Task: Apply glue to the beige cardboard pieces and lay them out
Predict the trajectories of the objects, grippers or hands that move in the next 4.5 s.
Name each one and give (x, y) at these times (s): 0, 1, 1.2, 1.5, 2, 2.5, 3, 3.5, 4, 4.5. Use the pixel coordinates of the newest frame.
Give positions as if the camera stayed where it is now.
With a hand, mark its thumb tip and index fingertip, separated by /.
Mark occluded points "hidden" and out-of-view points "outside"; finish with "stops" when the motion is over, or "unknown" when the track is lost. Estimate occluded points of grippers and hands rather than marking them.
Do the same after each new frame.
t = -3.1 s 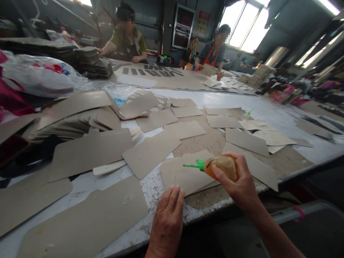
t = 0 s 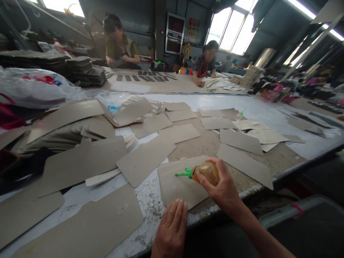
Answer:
amber glue bottle with green nozzle: (205, 173) (239, 163) (232, 167) (209, 173) (218, 169) (231, 168) (242, 165) (240, 167) (274, 184) (283, 194)
beige cardboard piece: (184, 183) (184, 183) (184, 183) (184, 183) (184, 183) (184, 183) (184, 183) (186, 178) (189, 175) (189, 175)
right hand: (200, 173)/(206, 162) (233, 160)/(241, 155) (226, 163)/(233, 157) (204, 172)/(210, 163) (215, 165)/(218, 161) (225, 166)/(230, 160) (237, 162)/(244, 157) (237, 163)/(239, 160) (278, 177)/(270, 175) (287, 186)/(278, 182)

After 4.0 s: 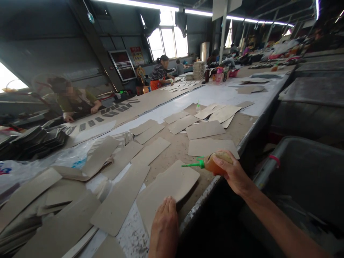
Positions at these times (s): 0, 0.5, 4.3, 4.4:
amber glue bottle with green nozzle: (218, 163) (228, 167) hidden (277, 171)
beige cardboard piece: (167, 190) (167, 189) (235, 118) (236, 120)
left hand: (167, 213)/(174, 200) (167, 205)/(171, 200) (223, 116)/(225, 115) (209, 117)/(210, 115)
right hand: (214, 157)/(217, 154) (223, 160)/(225, 157) unknown

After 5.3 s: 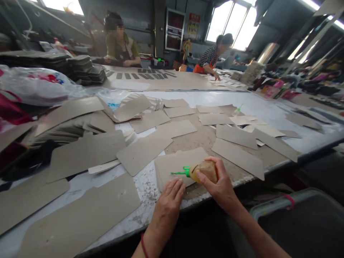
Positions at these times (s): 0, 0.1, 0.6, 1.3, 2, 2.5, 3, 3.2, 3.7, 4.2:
amber glue bottle with green nozzle: (205, 172) (200, 170) (199, 168) (195, 170) (241, 165) (230, 159) (229, 159) (237, 163) (211, 170) (191, 168)
left hand: (176, 195)/(185, 186) (176, 196)/(185, 186) (175, 196)/(184, 185) (174, 197)/(184, 185) (172, 195)/(183, 185) (172, 194)/(184, 185) (171, 194)/(185, 184) (170, 191)/(183, 182) (176, 204)/(186, 195) (178, 205)/(185, 195)
right hand: (198, 172)/(205, 162) (194, 171)/(201, 160) (194, 169)/(200, 159) (190, 170)/(195, 159) (235, 163)/(244, 157) (224, 157)/(233, 151) (223, 157)/(230, 152) (230, 159)/(239, 153) (206, 169)/(213, 160) (187, 167)/(192, 158)

